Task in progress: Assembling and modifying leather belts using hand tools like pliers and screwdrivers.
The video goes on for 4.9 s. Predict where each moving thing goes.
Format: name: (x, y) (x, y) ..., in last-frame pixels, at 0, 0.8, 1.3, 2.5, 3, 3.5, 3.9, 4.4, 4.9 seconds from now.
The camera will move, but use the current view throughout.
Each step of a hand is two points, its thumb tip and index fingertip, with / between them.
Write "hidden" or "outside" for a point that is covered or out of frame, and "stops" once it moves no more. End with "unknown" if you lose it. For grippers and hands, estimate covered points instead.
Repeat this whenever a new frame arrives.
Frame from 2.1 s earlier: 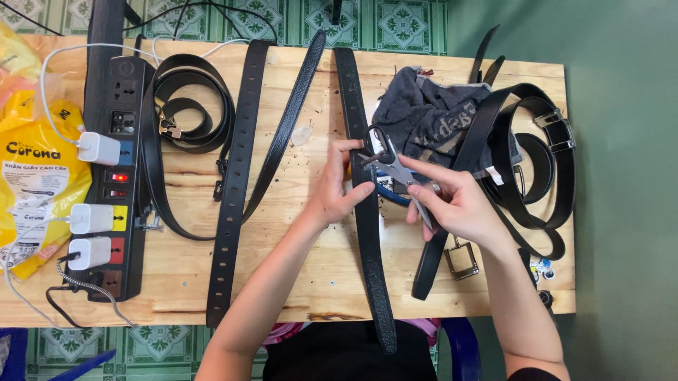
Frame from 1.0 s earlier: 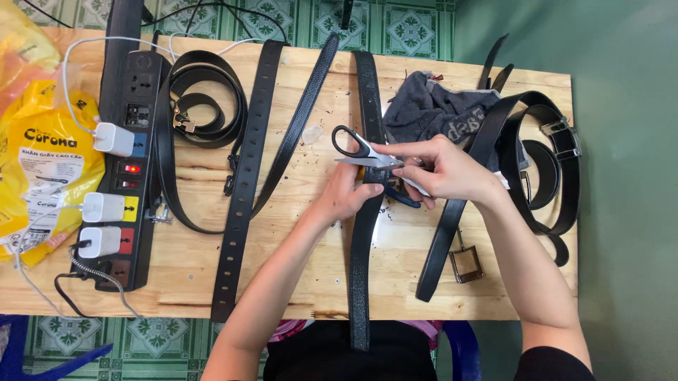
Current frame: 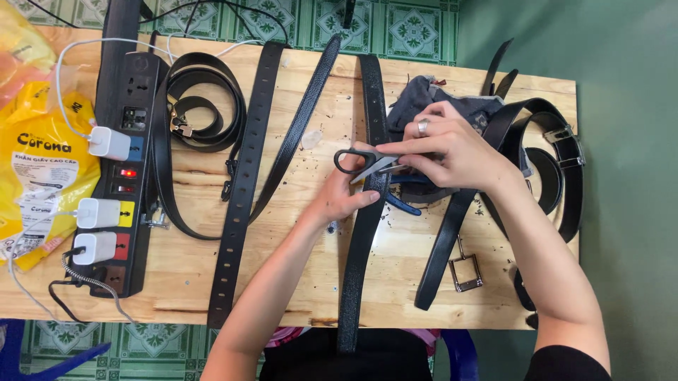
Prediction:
black textured leather belt strap: (371, 206) (369, 201) (372, 202) (387, 205) (390, 213) stops
black-handled scissors: (383, 163) (382, 166) (376, 172) (439, 161) stops
yellow and red screwdriver: (362, 176) (361, 170) hidden (383, 176) (387, 187) stops
left hand: (380, 195)/(381, 154) (385, 201)/(380, 156) (387, 207)/(380, 162) (395, 206)/(400, 154) (396, 217)/(405, 164) stops
right hand: (395, 158)/(383, 152) (391, 150)/(380, 153) (379, 160)/(366, 164) (397, 184)/(404, 172) (404, 186)/(403, 186) (407, 187)/(410, 187) (414, 188)/(416, 198) (411, 189)/(409, 186) (412, 189)/(406, 186)

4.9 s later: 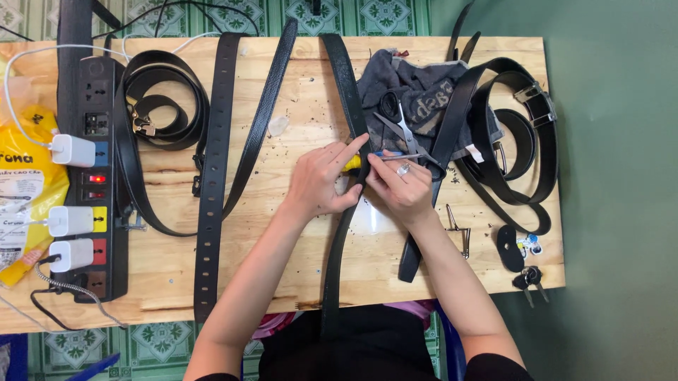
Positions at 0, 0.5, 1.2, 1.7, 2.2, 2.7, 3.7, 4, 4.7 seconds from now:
black textured leather belt strap: (356, 187) (356, 188) (357, 188) (342, 189) (318, 188) (326, 189) (325, 193) stops
yellow and red screwdriver: (354, 162) (350, 162) (350, 163) (331, 159) (312, 141) (323, 148) (319, 150) stops
left hand: (362, 188)/(367, 138) (357, 186)/(362, 132) (357, 187)/(363, 135) (339, 178)/(350, 127) (306, 155)/(324, 130) (316, 156)/(328, 129) (319, 158)/(332, 129) stops
right hand: (375, 161)/(368, 159) (382, 164)/(373, 161) (369, 161)/(373, 164) (395, 147)/(395, 149) (379, 157)/(377, 156) (344, 159)/(342, 156) (344, 153)/(343, 160) (338, 150)/(337, 141) (324, 152)/(326, 146)

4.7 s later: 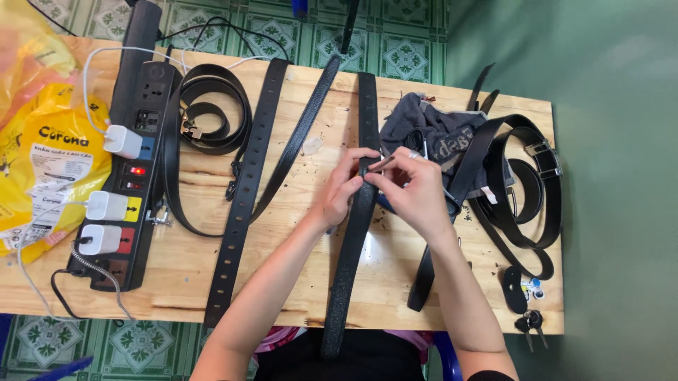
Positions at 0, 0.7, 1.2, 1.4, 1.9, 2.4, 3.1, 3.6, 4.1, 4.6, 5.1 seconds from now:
black textured leather belt strap: (360, 214) (372, 211) (365, 211) (362, 207) (365, 204) (370, 206) (378, 202) (382, 204) (398, 204) (416, 206) (429, 205)
yellow and red screwdriver: (360, 173) (368, 178) (361, 174) (359, 168) (362, 168) (366, 169) (368, 178) (373, 186) (379, 188) (385, 188) (388, 187)
left hand: (359, 175)/(377, 149) (372, 186)/(385, 164) (365, 177)/(379, 155) (359, 170)/(375, 149) (359, 169)/(367, 131) (368, 170)/(380, 165) (368, 176)/(383, 171) (376, 183)/(392, 177) (388, 192)/(392, 180) (388, 191)/(397, 182) (389, 188)/(399, 183)
right hand: (367, 172)/(370, 167) (387, 186)/(388, 186) (374, 174)/(377, 177) (373, 168)/(369, 170) (376, 193)/(391, 183) (374, 199)/(378, 184) (378, 200)/(381, 191) (385, 189)/(383, 188) (405, 190)/(402, 190) (421, 191)/(415, 189) (439, 190)/(431, 188)

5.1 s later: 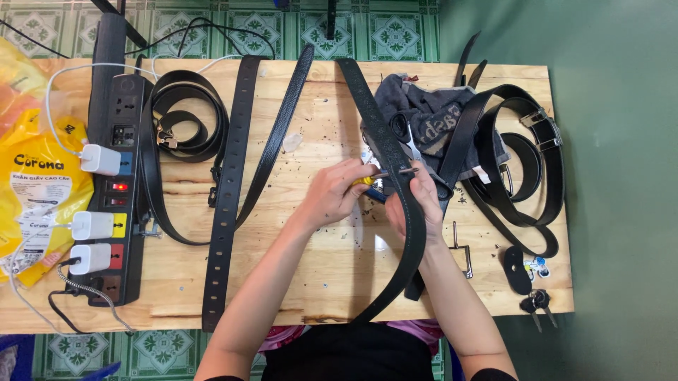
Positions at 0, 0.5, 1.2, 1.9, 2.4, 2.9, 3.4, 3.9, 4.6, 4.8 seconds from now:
black textured leather belt strap: (408, 196) (407, 195) (410, 193) (393, 194) (374, 201) (344, 204) (325, 210) (336, 211) stops
yellow and red screwdriver: (366, 181) (364, 182) (364, 180) (335, 154) (328, 146) (313, 133) (301, 149) (318, 156) (317, 161) (320, 162)
thin black pen-like tool: hidden hidden hidden hidden hidden (285, 255) (297, 250) (466, 207) (450, 218) (450, 218)
left hand: (367, 182)/(378, 175) (364, 185)/(377, 175) (364, 183)/(380, 167) (336, 160)/(346, 149) (343, 155)/(338, 135) (348, 157)/(333, 114) (339, 183)/(322, 136) (349, 183)/(329, 143) stops
right hand: (417, 179)/(409, 178) (418, 186)/(415, 189) (424, 189)/(420, 195) (404, 184)/(403, 183) (383, 184)/(379, 168) (358, 191)/(342, 193) (303, 234)/(300, 233) (469, 217)/(472, 210) (353, 189)/(339, 159) (367, 191)/(358, 154)

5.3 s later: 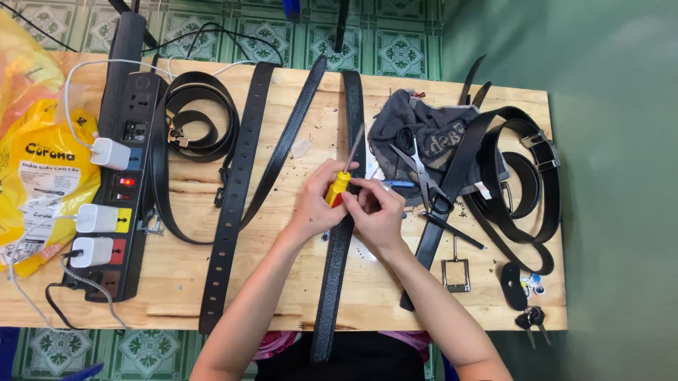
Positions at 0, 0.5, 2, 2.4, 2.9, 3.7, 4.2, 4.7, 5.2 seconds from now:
black textured leather belt strap: (342, 217) (346, 218) (320, 212) (321, 214) (321, 213) (319, 217) (314, 220) stops
yellow and red screwdriver: (343, 177) (406, 169) (375, 213) (375, 214) (375, 213) (358, 195) (349, 196) (354, 210) (359, 230)
left hand: (357, 197)/(358, 165) (359, 203)/(331, 139) (337, 169)/(341, 150) (340, 172)/(348, 154) (341, 176)/(353, 160) (336, 168)/(349, 150) (336, 164)/(351, 157) (342, 170)/(355, 161) (346, 174)/(354, 185)
right hand: (345, 191)/(349, 182) (405, 176)/(395, 165) (364, 194)/(349, 173) (363, 195)/(355, 175) (362, 191)/(361, 179) (356, 201)/(347, 177) (347, 201)/(334, 194) (353, 216)/(338, 215) (360, 234)/(342, 233)

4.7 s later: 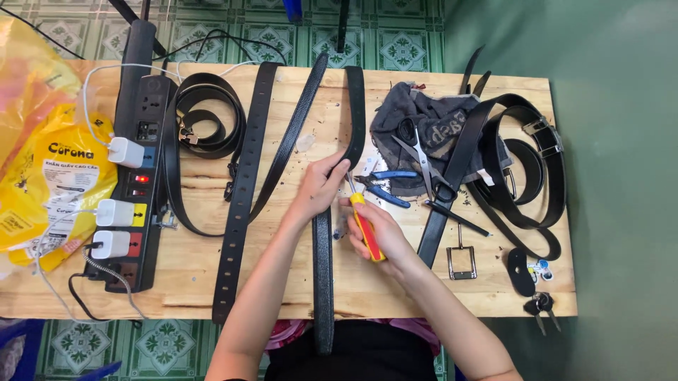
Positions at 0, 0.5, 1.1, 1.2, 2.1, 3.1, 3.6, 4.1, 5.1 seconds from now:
black textured leather belt strap: (321, 212) (321, 213) (323, 210) (323, 211) (324, 206) (336, 203) (350, 198) (350, 194) (345, 198)
yellow and red screwdriver: (357, 199) (363, 217) (465, 199) (462, 188) (460, 182) stops
blue-handled cutting pliers: (382, 184) (382, 184) (382, 184) (382, 184) (381, 181) (397, 177) (394, 179) (388, 179) (380, 181)
left hand: (345, 162)/(357, 153) (349, 165)/(356, 176) (329, 152)/(330, 156) (325, 151)/(328, 157) (333, 162)/(338, 159) (350, 167)/(348, 166) (363, 179)/(362, 171) (366, 174)/(366, 174) (358, 175)/(360, 170)
right hand: (356, 205)/(342, 204) (363, 221)/(346, 221) (462, 215)/(472, 193) (460, 203)/(467, 183) (375, 192)/(378, 182) (388, 178)/(395, 161) (383, 188)/(394, 167) (378, 180)/(387, 157) (371, 179)/(380, 155)

